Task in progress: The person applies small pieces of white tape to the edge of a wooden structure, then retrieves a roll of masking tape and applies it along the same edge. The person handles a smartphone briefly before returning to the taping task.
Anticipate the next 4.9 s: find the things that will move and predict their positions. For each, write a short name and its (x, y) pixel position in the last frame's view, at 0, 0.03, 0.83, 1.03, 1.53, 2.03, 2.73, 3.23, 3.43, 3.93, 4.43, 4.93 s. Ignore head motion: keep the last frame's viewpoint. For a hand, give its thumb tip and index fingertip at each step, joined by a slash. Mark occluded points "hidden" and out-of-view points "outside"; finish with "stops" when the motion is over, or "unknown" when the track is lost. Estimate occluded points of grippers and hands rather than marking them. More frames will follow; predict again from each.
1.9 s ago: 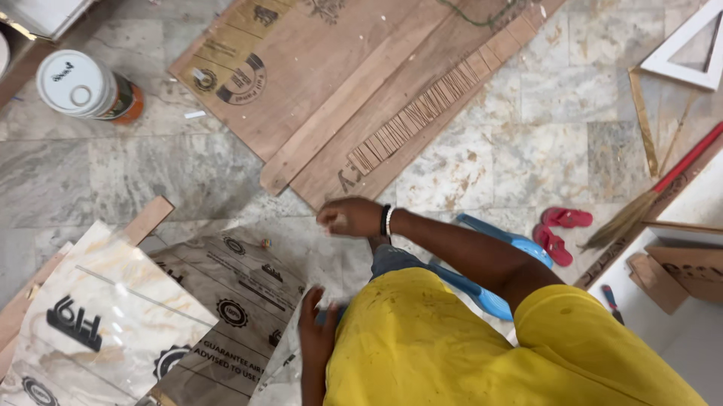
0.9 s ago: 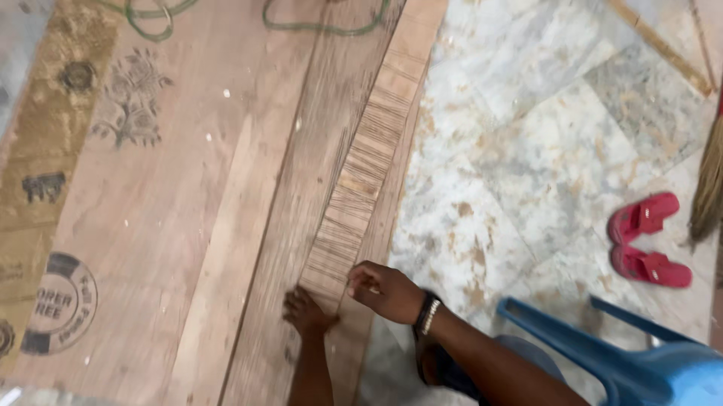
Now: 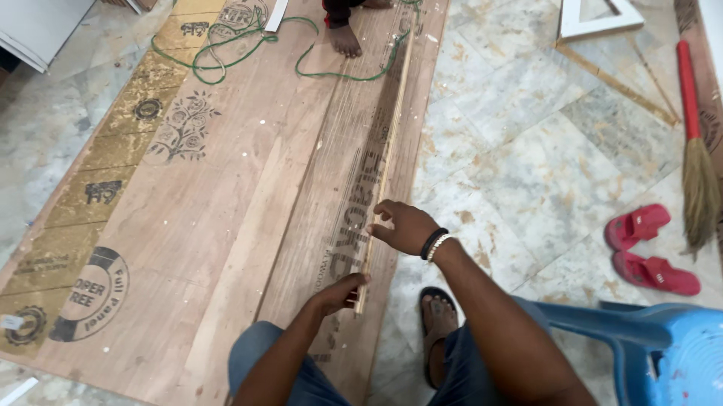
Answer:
grooved plywood strip with white laminate face: (384, 175) (382, 176) (362, 176) (364, 175) (369, 178) (359, 182) (382, 178) (377, 176) (376, 176) (374, 182) (382, 187) (399, 176)
left hand: (367, 277)/(367, 279) (362, 271)/(368, 278) (319, 256)/(353, 263) (329, 259)/(355, 269) (327, 263)/(360, 271) (317, 259)/(352, 262) (361, 271)/(353, 261) (337, 258)/(338, 275) (337, 258)/(339, 274) (326, 270)/(324, 259) (342, 280)/(336, 259) (358, 293)/(359, 272)
right hand: (370, 232)/(379, 214) (372, 235)/(381, 216) (326, 326)/(323, 268) (339, 328)/(328, 275) (341, 286)/(357, 216) (329, 291)/(339, 230) (361, 256)/(370, 267) (353, 274)/(357, 273) (349, 272)/(357, 271) (350, 263)/(366, 278) (350, 261)/(356, 272) (355, 252)/(364, 280)

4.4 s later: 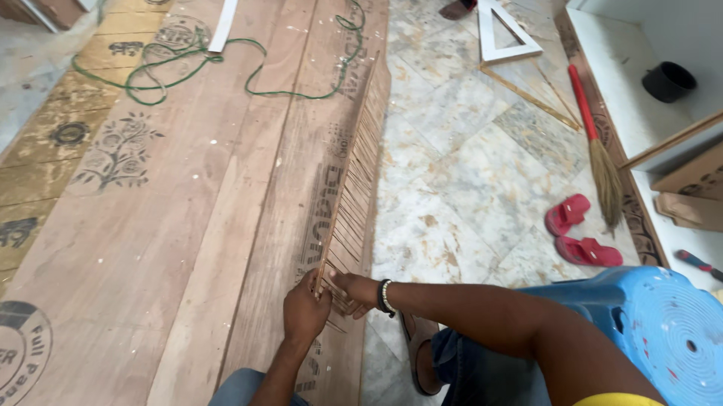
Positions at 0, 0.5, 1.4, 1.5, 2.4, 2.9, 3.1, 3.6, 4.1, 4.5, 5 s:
grooved plywood strip with white laminate face: (356, 192) (373, 179) (368, 184) (370, 184) (373, 193) (364, 185) (366, 181) (365, 178) (370, 177) (374, 179) (395, 173)
left hand: (329, 290)/(318, 270) (348, 301)/(345, 279) (336, 269)/(333, 284) (337, 272)/(336, 284) (335, 273)/(333, 282) (326, 271)/(347, 293) (329, 270)/(347, 295) (324, 269)/(338, 294) (334, 270)/(347, 291) (331, 270)/(335, 290) (392, 272)/(361, 240)
right hand: (331, 271)/(335, 284) (336, 260)/(347, 290) (355, 253)/(360, 273) (356, 255)/(362, 275) (353, 272)/(364, 287) (333, 265)/(349, 256) (338, 268)/(353, 256) (334, 267)/(348, 256) (336, 274)/(356, 267) (341, 265)/(350, 280) (368, 247)/(348, 270)

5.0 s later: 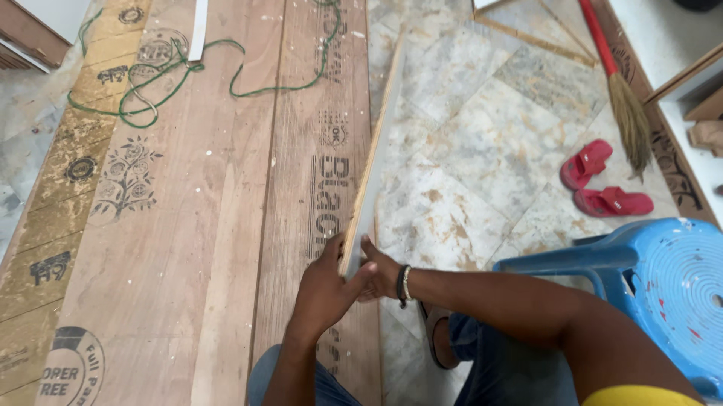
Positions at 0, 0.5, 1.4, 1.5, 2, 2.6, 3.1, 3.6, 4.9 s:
grooved plywood strip with white laminate face: (375, 164) (386, 105) outside outside outside outside outside outside hidden
left hand: (371, 270)/(343, 240) (402, 181)/(409, 157) unknown
right hand: (364, 239)/(349, 264) (364, 210)/(353, 205) outside outside outside outside outside outside outside

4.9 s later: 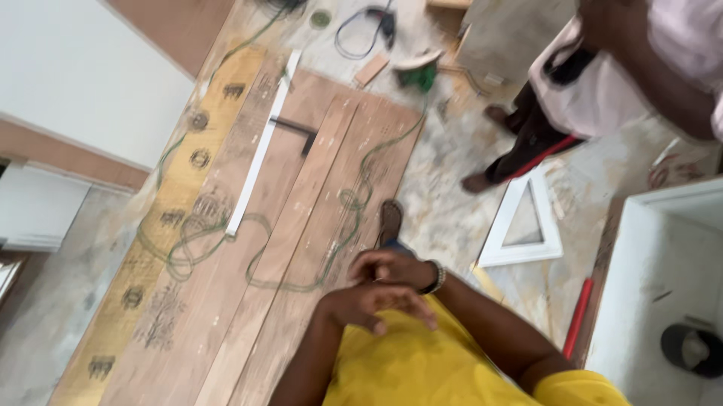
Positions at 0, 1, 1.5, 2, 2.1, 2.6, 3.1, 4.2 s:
left hand: (381, 327)/(425, 309) outside outside outside outside outside outside outside
right hand: (382, 271)/(355, 275) outside outside outside outside outside outside outside

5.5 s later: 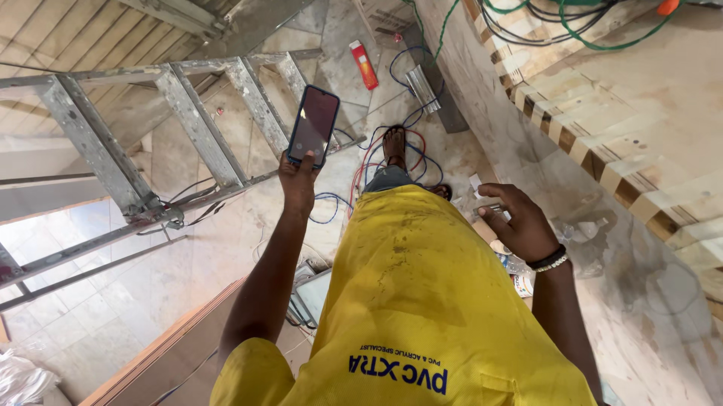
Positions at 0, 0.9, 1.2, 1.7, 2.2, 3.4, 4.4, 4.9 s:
smartphone in blue case: (314, 126) (454, 147) (429, 107) (434, 46) (326, 214) hidden hidden hidden
tangled green twisted wire: (576, 23) (576, 23) (576, 23) (576, 23) (576, 23) outside outside outside
left hand: (310, 152)/(304, 146) (424, 159)/(414, 143) (426, 49)/(462, 82) (442, 1)/(470, 27) (419, 18)/(466, 35) outside outside (411, 7)/outside
right hand: (479, 210)/(481, 188) (461, 153)/(451, 135) (421, 142)/(433, 88) (415, 86)/(454, 45) (352, 278)/(363, 175) outside outside outside

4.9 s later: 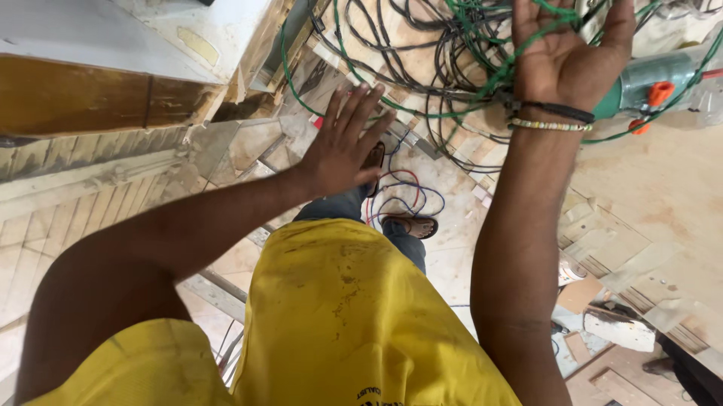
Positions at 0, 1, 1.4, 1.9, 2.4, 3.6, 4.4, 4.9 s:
tangled green twisted wire: (497, 56) (490, 45) (455, 26) (485, 14) (498, 16) outside outside outside
black power cord bundle: (435, 68) (435, 68) (435, 68) (435, 68) (483, 57) (529, 19) (491, 63) (482, 38)
left hand: (382, 177)/(393, 110) (413, 170)/(430, 80) (395, 195)/(372, 152) (378, 84)/(338, 66) (452, 85)/(385, 72) (561, 48)/(473, 2) (469, 109)/(461, 82) (360, 49)/(340, 30)
right hand: outside (379, 200)/(396, 160) (391, 99)/(355, 116) outside (470, 132)/(488, 71) (573, 87)/(574, 62) (456, 53)/(441, 24) (445, 30)/(452, 13)

